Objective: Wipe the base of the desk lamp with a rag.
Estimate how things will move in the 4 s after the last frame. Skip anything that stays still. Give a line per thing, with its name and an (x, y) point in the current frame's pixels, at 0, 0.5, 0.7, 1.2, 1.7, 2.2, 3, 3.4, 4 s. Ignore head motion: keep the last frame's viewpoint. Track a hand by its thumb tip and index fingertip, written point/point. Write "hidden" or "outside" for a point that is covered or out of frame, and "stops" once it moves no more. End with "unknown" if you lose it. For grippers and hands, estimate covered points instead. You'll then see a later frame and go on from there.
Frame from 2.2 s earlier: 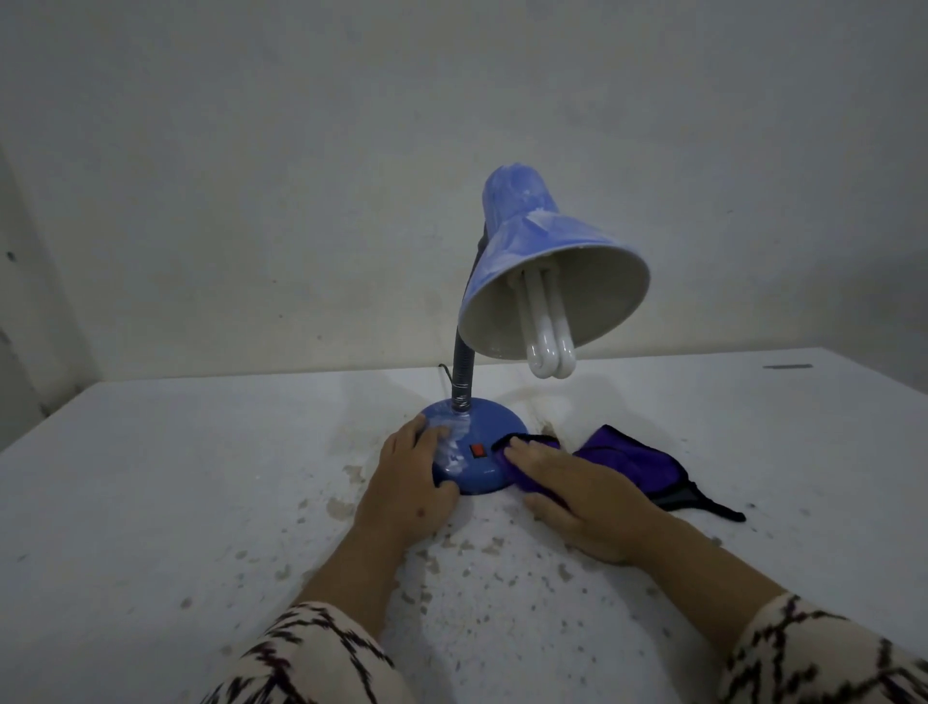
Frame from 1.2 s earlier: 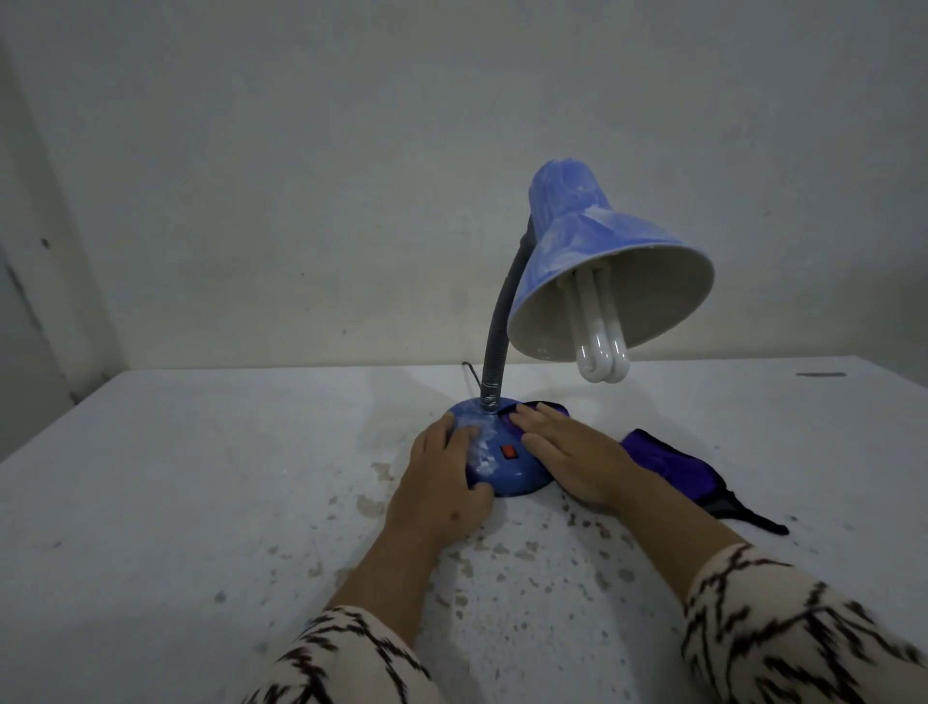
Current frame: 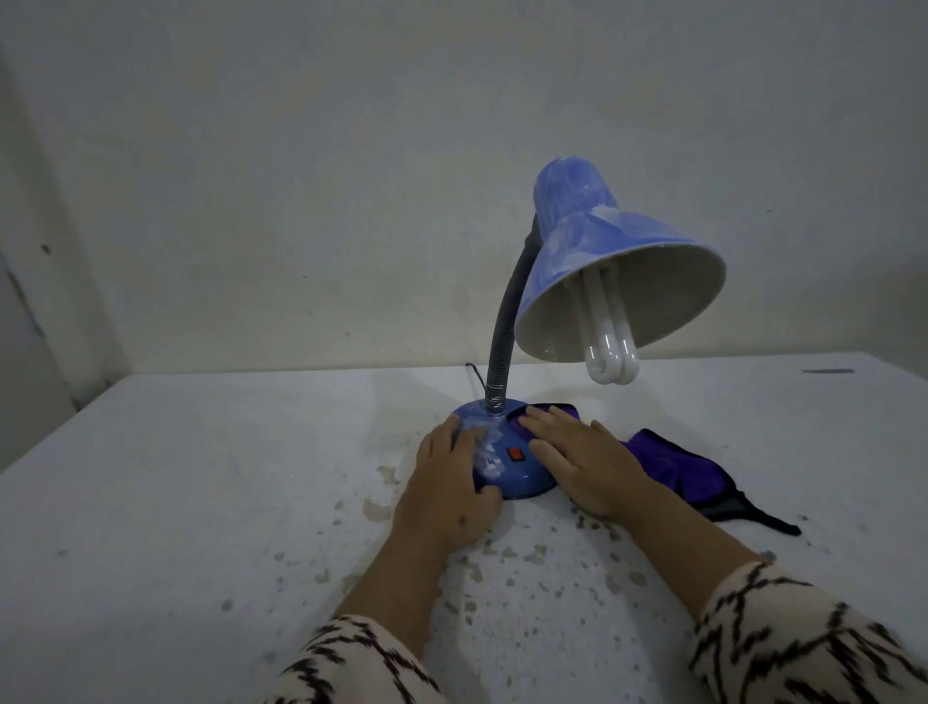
purple rag with black trim: (664, 466) (661, 460) (663, 461) (655, 481) (657, 484) (683, 480) (434, 533) (446, 544) (396, 534)
left hand: (489, 480)/(479, 416) (490, 482)/(478, 417) (489, 482)/(478, 417) (488, 482)/(484, 418) (486, 481)/(482, 416) (496, 484)/(474, 411) (408, 432)/(409, 453) (391, 436)/(400, 437) (422, 428)/(442, 412)
right hand: (530, 438)/(516, 410) (516, 410)/(503, 393) (534, 446)/(520, 408) (541, 521)/(512, 456) (548, 525)/(511, 468) (597, 487)/(559, 475) (419, 439)/(409, 397) (472, 545)/(479, 524) (493, 472)/(497, 462)

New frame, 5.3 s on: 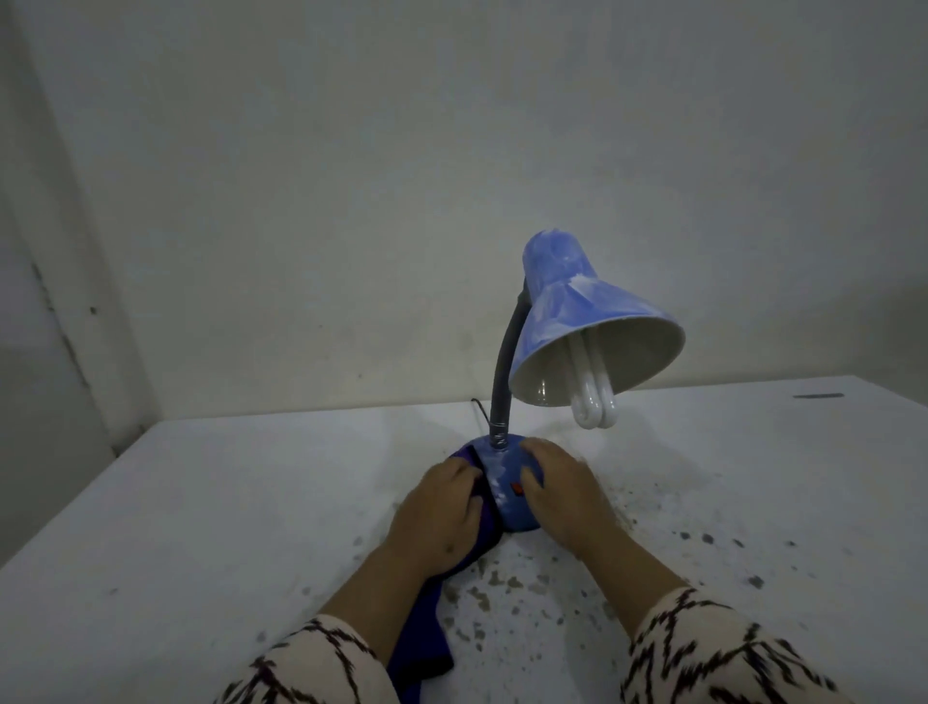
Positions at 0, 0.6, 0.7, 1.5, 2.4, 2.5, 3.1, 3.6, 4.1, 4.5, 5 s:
purple rag with black trim: (429, 588) (438, 586) (438, 591) (457, 552) (459, 565) (460, 566) (475, 556) (465, 551) (470, 578) (469, 573) (455, 578)
left hand: (476, 486)/(485, 468) (499, 498)/(497, 452) (502, 506)/(502, 458) (491, 464)/(484, 429) (501, 480)/(500, 443) (504, 481)/(503, 442) (529, 471)/(530, 442) (494, 464)/(481, 429) (517, 498)/(513, 450) (499, 489)/(488, 443) (519, 537)/(508, 474)
right hand: (526, 463)/(521, 441) (528, 476)/(518, 442) (530, 476)/(519, 442) (531, 479)/(519, 440) (535, 480)/(521, 444) (538, 480)/(525, 439) (539, 481)/(538, 430) (539, 481)/(532, 445) stops

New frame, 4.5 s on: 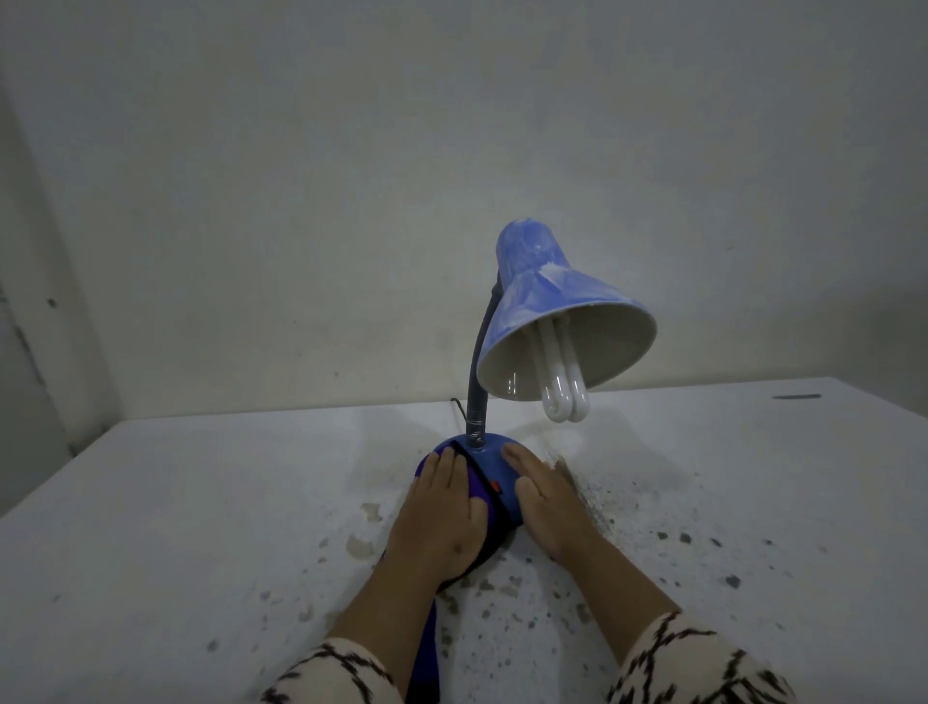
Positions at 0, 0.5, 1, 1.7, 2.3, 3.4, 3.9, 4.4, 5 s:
purple rag with black trim: (439, 578) (424, 583) (445, 606) (444, 562) (438, 545) (445, 553) (438, 585) (450, 564) (450, 548)
left hand: (471, 489)/(462, 442) (491, 538)/(481, 473) (507, 518)/(496, 465) (499, 491)/(486, 447) (522, 475)/(512, 446) (486, 483)/(468, 437) (485, 521)/(478, 464) (486, 473)/(480, 437) (525, 472)/(518, 454)
right hand: (516, 476)/(502, 444) (516, 477)/(504, 445) (518, 476)/(504, 445) (519, 465)/(501, 448) (526, 459)/(523, 430) (514, 453)/(504, 439) (514, 459)/(500, 446) (518, 462)/(508, 441) (525, 457)/(520, 429)

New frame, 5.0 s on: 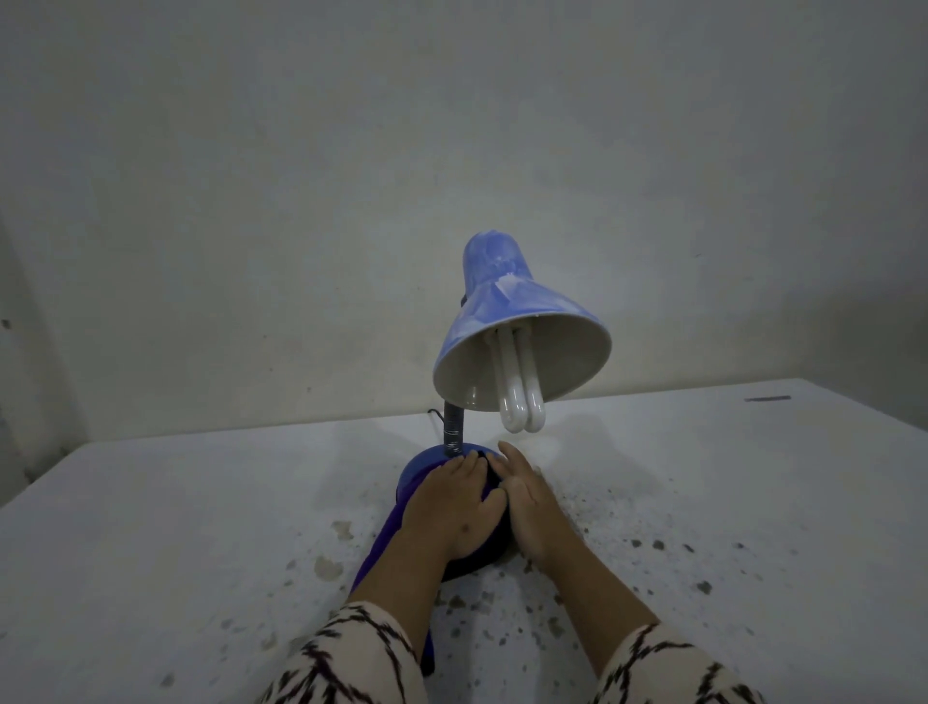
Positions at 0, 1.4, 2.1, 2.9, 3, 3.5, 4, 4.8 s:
purple rag with black trim: (423, 563) (395, 585) (390, 615) (475, 585) (527, 581) (516, 564) (514, 583) (524, 585)
left hand: (498, 483)/(492, 464) (470, 522)/(445, 464) (471, 546)/(467, 487) (548, 509)/(549, 489) (538, 510)/(541, 482) (435, 487)/(418, 449) (441, 494)/(412, 455) (444, 496)/(417, 457)
right hand: (498, 467)/(495, 439) (486, 496)/(482, 450) (506, 532)/(498, 477) (539, 498)/(522, 484) (534, 518)/(521, 482) (539, 463)/(515, 434) (497, 479)/(497, 451) (502, 488)/(471, 460)

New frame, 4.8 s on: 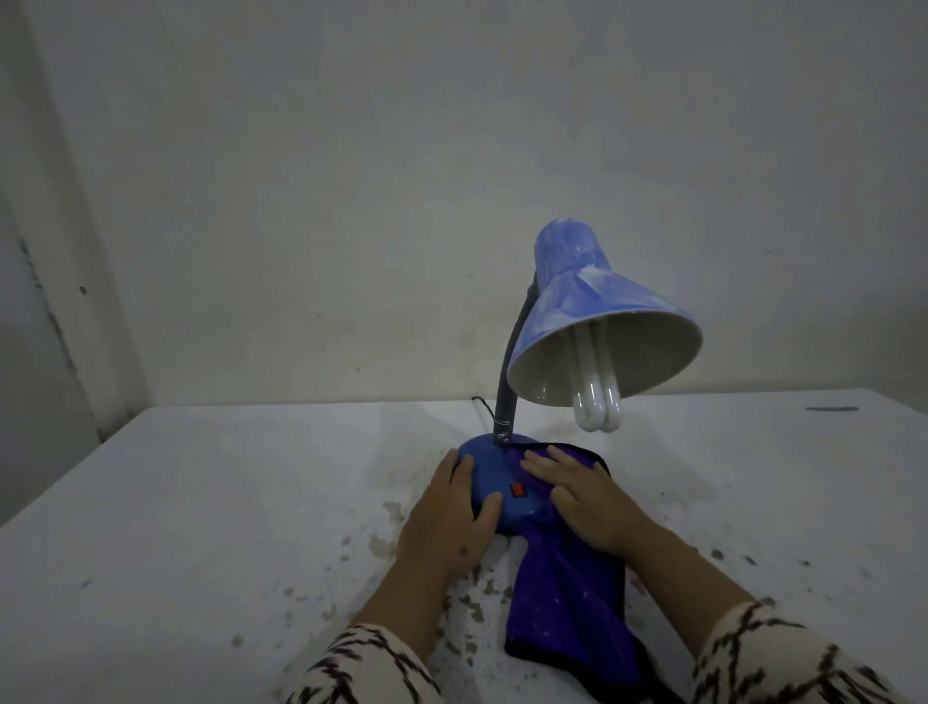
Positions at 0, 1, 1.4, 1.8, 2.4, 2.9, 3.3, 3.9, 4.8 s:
purple rag with black trim: (571, 581) (571, 581) (572, 584) (568, 562) (567, 573) (571, 567) (573, 566) (575, 575) (575, 577)
right hand: (552, 483)/(521, 452) (509, 482)/(487, 449) (528, 477)/(501, 451) (510, 448)/(487, 427) (529, 453)/(502, 419) (537, 451)/(512, 414) (519, 467)/(489, 437) (505, 473)/(483, 447) (512, 476)/(504, 450)

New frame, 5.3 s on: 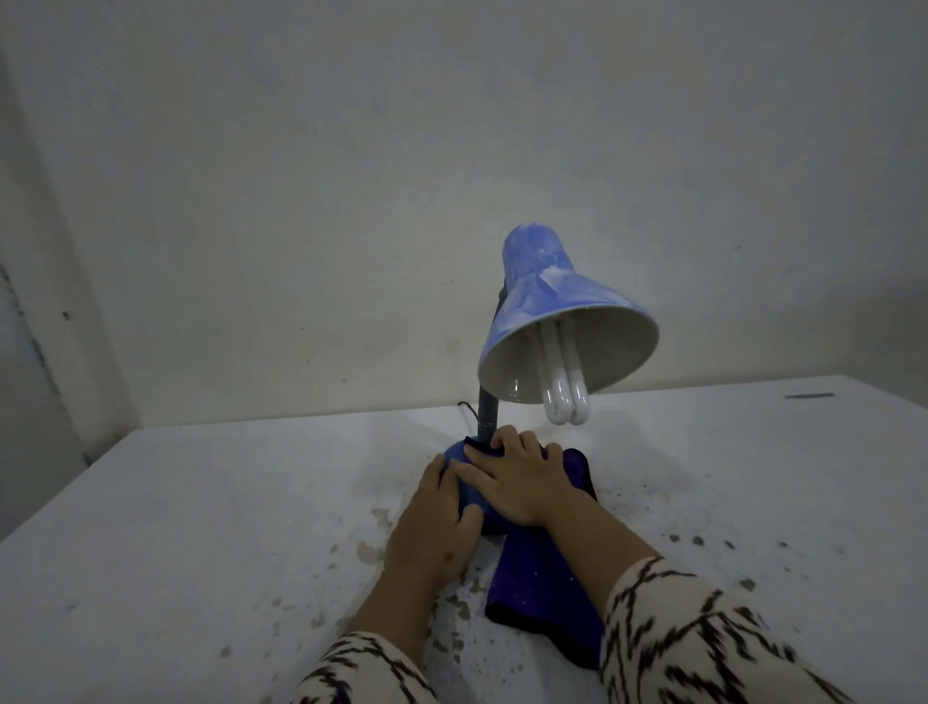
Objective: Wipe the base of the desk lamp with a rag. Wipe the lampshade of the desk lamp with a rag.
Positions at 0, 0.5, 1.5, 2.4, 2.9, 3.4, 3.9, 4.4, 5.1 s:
purple rag with black trim: (548, 566) (561, 562) (548, 563) (566, 588) (568, 582) (560, 599) (576, 590) (583, 583) (593, 539)
left hand: (472, 499)/(459, 447) (469, 496)/(452, 450) (470, 496)/(453, 448) (472, 495)/(451, 449) (468, 495)/(452, 450) (457, 489)/(452, 451) (458, 490)/(452, 452) (463, 494)/(451, 451) (471, 426)/(488, 404)
right hand: (461, 464)/(462, 449) (513, 457)/(505, 433) (471, 460)/(466, 435) (530, 517)/(492, 476) (544, 518)/(513, 485) (491, 542)/(460, 521) (529, 535)/(506, 524) (547, 520)/(531, 515) (630, 457)/(632, 412)

